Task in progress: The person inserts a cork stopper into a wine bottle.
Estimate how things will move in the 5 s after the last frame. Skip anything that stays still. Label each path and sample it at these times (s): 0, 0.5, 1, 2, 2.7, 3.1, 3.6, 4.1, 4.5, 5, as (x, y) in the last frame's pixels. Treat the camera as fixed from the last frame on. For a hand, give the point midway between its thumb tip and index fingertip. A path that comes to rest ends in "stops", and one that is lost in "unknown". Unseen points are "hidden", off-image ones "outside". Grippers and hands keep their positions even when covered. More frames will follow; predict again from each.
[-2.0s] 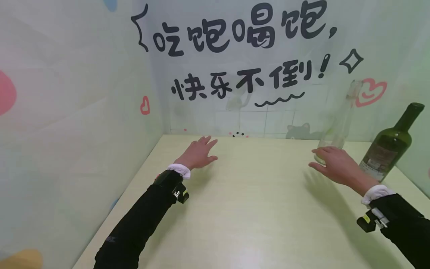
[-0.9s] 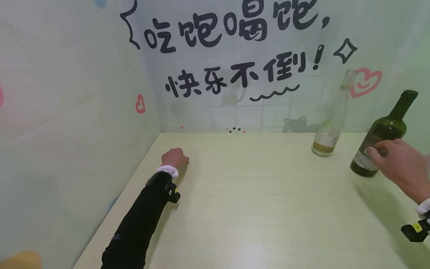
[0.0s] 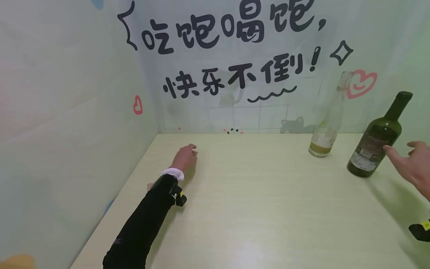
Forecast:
dark green wine bottle: (377, 140) (377, 140) (377, 140) (356, 145) (326, 149) (313, 152) (299, 155) (285, 158) (275, 160) (264, 163)
tan cork stopper: (194, 152) (224, 137) (243, 127) (247, 125) (245, 123) (244, 122) (244, 122) (243, 121) (243, 119) (243, 117)
left hand: (195, 150) (224, 137) (243, 128) (247, 125) (245, 123) (245, 123) (244, 122) (243, 121) (243, 119) (244, 117)
right hand: (390, 145) (386, 140) (376, 135) (342, 140) (315, 142) (308, 144) (291, 147) (278, 150) (269, 153) (259, 156)

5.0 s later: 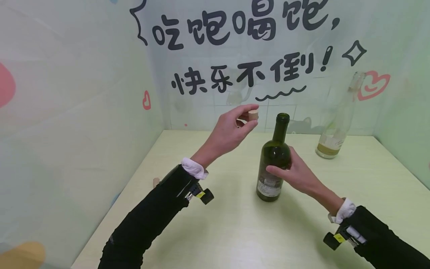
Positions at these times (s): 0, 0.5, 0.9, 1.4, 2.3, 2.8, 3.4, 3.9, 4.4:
dark green wine bottle: (273, 162) (264, 167) (260, 171) stops
tan cork stopper: (253, 115) (256, 107) (265, 106) (267, 116) (267, 117) (267, 118) stops
left hand: (254, 115) (257, 107) (266, 107) (268, 116) (268, 117) (268, 119) (270, 120) (268, 121) (262, 122)
right hand: (267, 155) (258, 161) (253, 165) (253, 165) (253, 165) (253, 166) (253, 166) (253, 167) (258, 170)

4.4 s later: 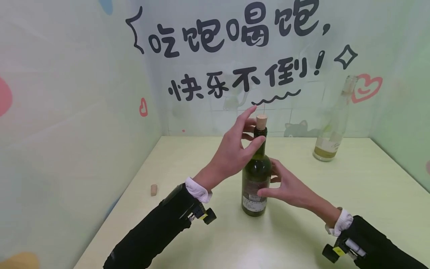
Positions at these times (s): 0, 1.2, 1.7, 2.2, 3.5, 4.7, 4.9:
dark green wine bottle: (257, 176) (258, 177) (251, 173) (242, 168) (215, 155) (196, 142) (194, 140)
tan cork stopper: (261, 123) (262, 124) (253, 121) (242, 117) (209, 107) (187, 96) (184, 95)
left hand: (256, 124) (256, 164) (250, 162) (240, 157) (213, 143) (193, 130) (191, 129)
right hand: (255, 173) (283, 182) (300, 183) (314, 182) (343, 179) (354, 174) (355, 174)

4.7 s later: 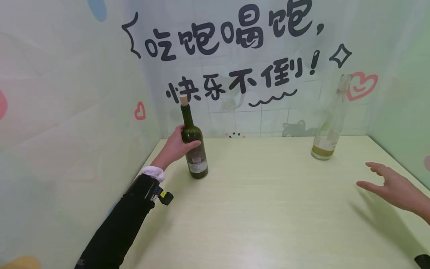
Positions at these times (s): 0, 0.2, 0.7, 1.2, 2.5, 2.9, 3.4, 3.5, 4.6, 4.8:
dark green wine bottle: (194, 145) (192, 143) (183, 138) (178, 136) (171, 133) stops
tan cork stopper: (183, 99) (180, 98) (171, 96) (166, 94) (158, 92) stops
left hand: (190, 133) (188, 132) (181, 129) (175, 125) (164, 126) (160, 136) (160, 153) (161, 155) (154, 187) (154, 189)
right hand: (353, 172) (354, 172) (350, 173) (348, 173) (352, 167) (348, 158) (342, 145) (342, 143) (333, 128) (333, 126)

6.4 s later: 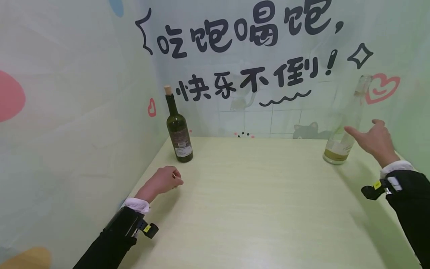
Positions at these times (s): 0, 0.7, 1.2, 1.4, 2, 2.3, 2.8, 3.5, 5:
clear glass bottle: (345, 126) (345, 126) (345, 126) (344, 126) (340, 127) (337, 128) (331, 132) (321, 137) (291, 150)
tan cork stopper: (176, 180) (202, 172) (206, 163) (206, 162) (203, 154) (205, 153) (208, 150) (212, 149) (227, 134)
left hand: (180, 179) (204, 170) (208, 161) (208, 159) (204, 151) (205, 149) (208, 147) (212, 145) (226, 132)
right hand: (354, 125) (345, 124) (342, 120) (341, 119) (335, 120) (332, 122) (325, 126) (314, 131) (282, 145)

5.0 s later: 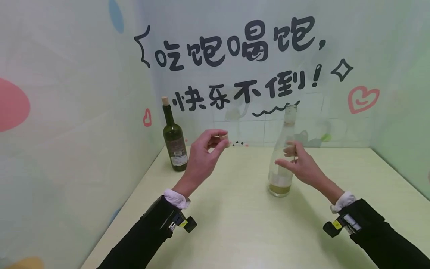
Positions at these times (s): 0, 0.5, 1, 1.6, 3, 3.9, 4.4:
clear glass bottle: (284, 155) (277, 159) (271, 163) (261, 167) (250, 175) stops
tan cork stopper: (224, 140) (229, 136) (233, 132) (237, 124) (248, 115) (251, 122) (251, 122)
left hand: (224, 138) (228, 133) (232, 129) (236, 120) (248, 113) (251, 120) (251, 121)
right hand: (276, 151) (269, 155) (263, 160) (253, 164) (243, 172) stops

